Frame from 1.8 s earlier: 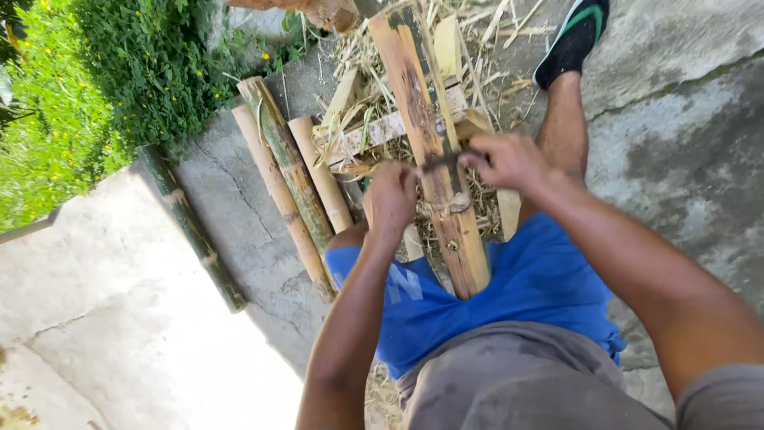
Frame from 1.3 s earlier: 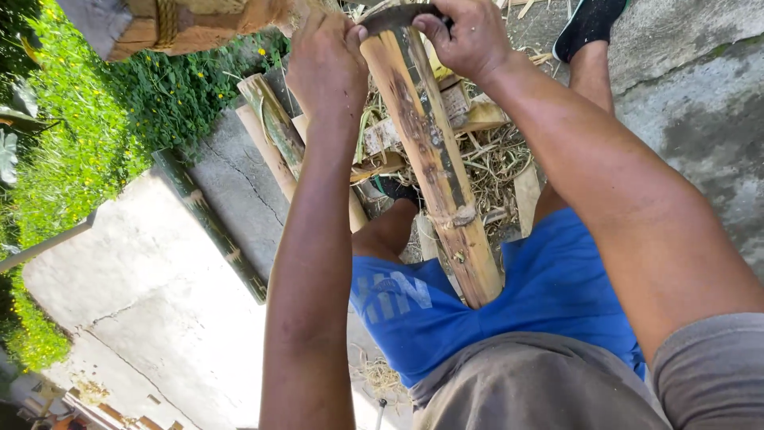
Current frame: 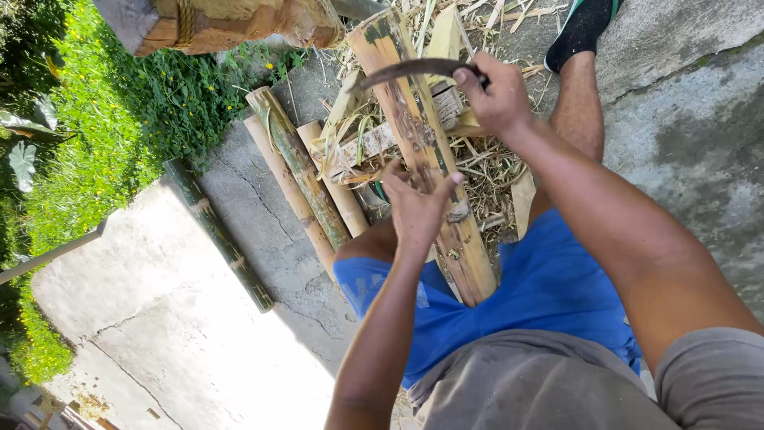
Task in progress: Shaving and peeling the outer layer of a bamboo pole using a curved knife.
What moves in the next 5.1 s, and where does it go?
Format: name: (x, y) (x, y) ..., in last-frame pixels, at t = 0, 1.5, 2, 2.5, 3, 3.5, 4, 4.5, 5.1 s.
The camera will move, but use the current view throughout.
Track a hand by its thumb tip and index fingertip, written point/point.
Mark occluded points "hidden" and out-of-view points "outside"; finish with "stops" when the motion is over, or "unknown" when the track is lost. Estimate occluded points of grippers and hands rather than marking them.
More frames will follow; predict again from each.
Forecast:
curved knife: (430, 67) (386, 14) (407, 42) (442, 156) (433, 104) (417, 68) (434, 113) (467, 246) (449, 163)
left hand: (454, 171)/(392, 160) (348, 43)/(338, 33) (368, 57)/(365, 62) (407, 169)/(404, 171) (390, 120)/(392, 128) (378, 80)/(373, 80) (391, 132)/(390, 135) (431, 256)/(433, 257) (412, 172)/(403, 180)
right hand: (456, 76)/(469, 91) (406, 18)/(437, 16) (424, 46)/(458, 49) (457, 164)/(487, 163) (452, 101)/(480, 105) (433, 73)/(461, 81) (448, 123)/(478, 126) (487, 242)/(503, 239) (462, 166)/(488, 169)

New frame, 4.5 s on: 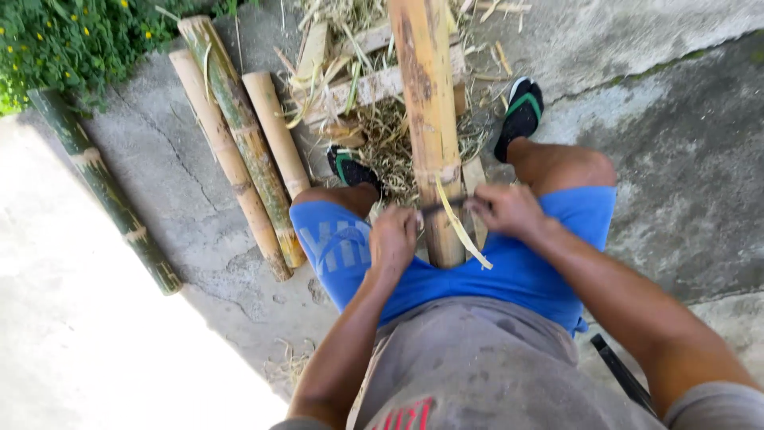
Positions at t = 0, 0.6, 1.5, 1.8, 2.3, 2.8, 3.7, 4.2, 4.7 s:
curved knife: (449, 204) (444, 116) (434, 57) (422, 34) outside outside outside outside outside
left hand: (412, 212)/(414, 213) (407, 119)/(398, 126) (379, 51)/(381, 41) (361, 4)/(361, 5) outside outside outside outside outside
right hand: (468, 202)/(482, 200) (456, 121)/(477, 130) (479, 64)/(472, 46) (466, 29)/(456, 12) outside outside outside outside outside

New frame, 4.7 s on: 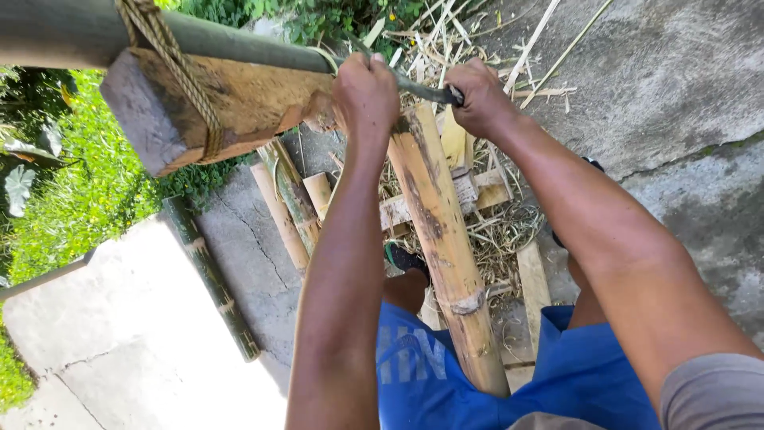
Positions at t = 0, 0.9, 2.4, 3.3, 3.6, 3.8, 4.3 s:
curved knife: (427, 93) (440, 135) (438, 90) (458, 127) (458, 153) (446, 116) (444, 126)
left hand: (379, 61)/(385, 83) (390, 111)/(391, 126) (384, 45)/(388, 62) (393, 102)/(397, 114) (394, 120)/(398, 130) (385, 79)/(384, 92) (382, 85)/(390, 97)
right hand: (460, 93)/(460, 102) (490, 130)/(486, 133) (470, 91)/(469, 100) (500, 125)/(493, 119) (501, 141)/(496, 138) (492, 115)/(488, 112) (485, 122)/(484, 121)

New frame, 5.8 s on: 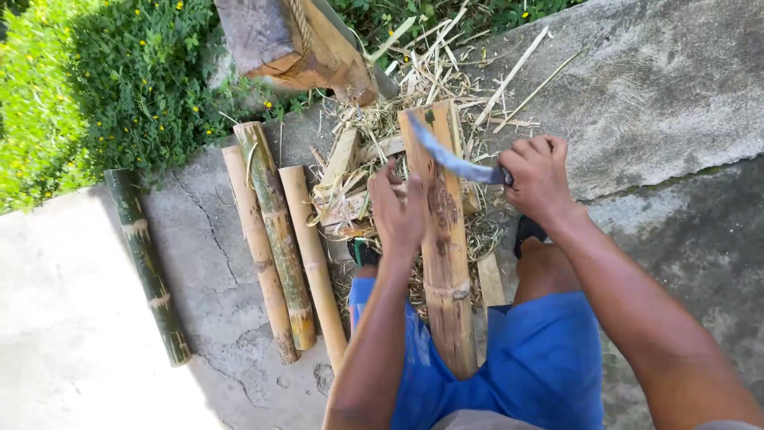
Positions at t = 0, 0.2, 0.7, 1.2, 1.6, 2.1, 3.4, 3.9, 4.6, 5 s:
curved knife: (468, 171) (463, 177) (451, 113) (445, 117) (450, 169) (443, 115) (456, 151) (453, 137) (451, 146) (507, 123)
left hand: (428, 177)/(392, 165) (413, 139)/(416, 150) (398, 69)/(401, 80) (396, 64)/(396, 80) (399, 119)/(395, 131) (392, 62)/(391, 72) (407, 106)/(405, 118) (406, 81)/(404, 93) (412, 106)/(411, 122) (390, 134)/(384, 134)
right hand: (509, 171)/(506, 165) (506, 174)/(499, 166) (495, 123)/(492, 117) (481, 115)/(480, 115) (493, 162)/(488, 158) (489, 111)/(485, 114) (496, 148)/(491, 143) (484, 122)/(487, 134) (476, 143)/(478, 143) (490, 125)/(505, 115)

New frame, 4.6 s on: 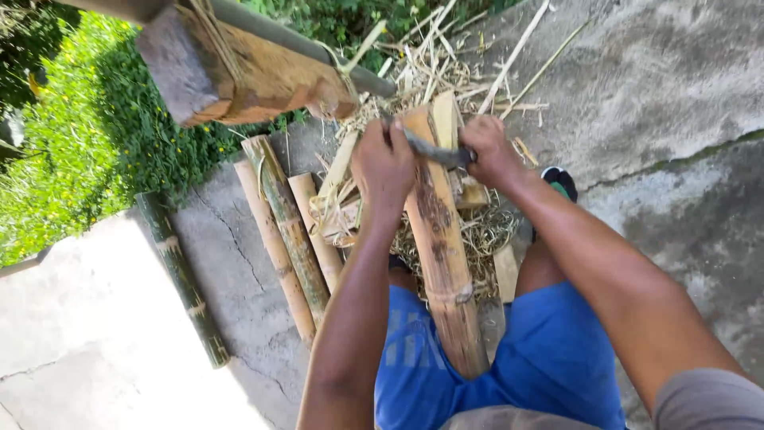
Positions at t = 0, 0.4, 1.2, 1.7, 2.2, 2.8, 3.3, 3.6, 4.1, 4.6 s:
curved knife: (439, 154) (496, 126) (459, 174) (460, 277) (444, 286) (449, 285) (458, 298) (455, 278) (450, 228) (454, 209)
thick shaved bamboo pole with dark patches: (439, 244) (439, 244) (441, 271) (442, 260) (429, 261) stops
left hand: (394, 119)/(395, 135) (373, 151)/(368, 149) (482, 332)/(431, 306) (483, 324)/(436, 300) (413, 294)/(423, 297) (414, 261)/(423, 265) (424, 270)/(432, 274) (422, 250)/(430, 253) (400, 236)/(412, 232) (424, 253)/(437, 263)
right hand: (467, 147)/(468, 148) (478, 129)/(493, 118) (471, 185)/(479, 198) (476, 288)/(492, 284) (477, 293)/(474, 285) (471, 288)/(464, 284) (468, 304)/(470, 298) (463, 285)/(465, 281) (477, 225)/(475, 218) (492, 197)/(498, 190)

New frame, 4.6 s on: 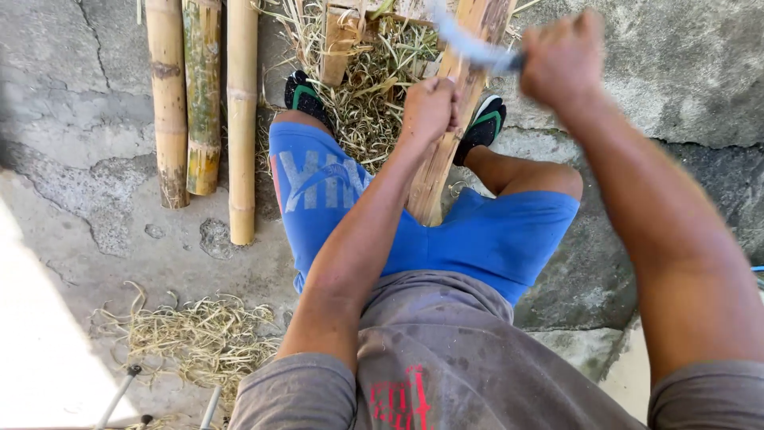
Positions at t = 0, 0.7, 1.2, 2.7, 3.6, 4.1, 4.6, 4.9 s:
curved knife: (487, 55) (457, 151) (468, 133) (481, 118) (460, 137) (462, 141) outside (472, 121)
thick shaved bamboo pole with dark patches: (456, 96) (472, 87) (475, 82) (470, 71) (470, 72) (468, 74) (468, 79) (476, 68)
left hand: (450, 82)/(456, 100) (469, 180)/(416, 144) (468, 173)/(418, 143) (464, 167)/(414, 137) (463, 169)/(411, 138) (462, 169)/(411, 139) (462, 174)/(412, 145) (464, 179)/(414, 148)
right hand: (541, 52)/(549, 47) (488, 158)/(494, 143) (503, 138)/(502, 122) (503, 123)/(508, 113) (504, 122)/(506, 110) (507, 122)/(509, 106) (611, 17)/(609, 11) (515, 102)/(515, 96)

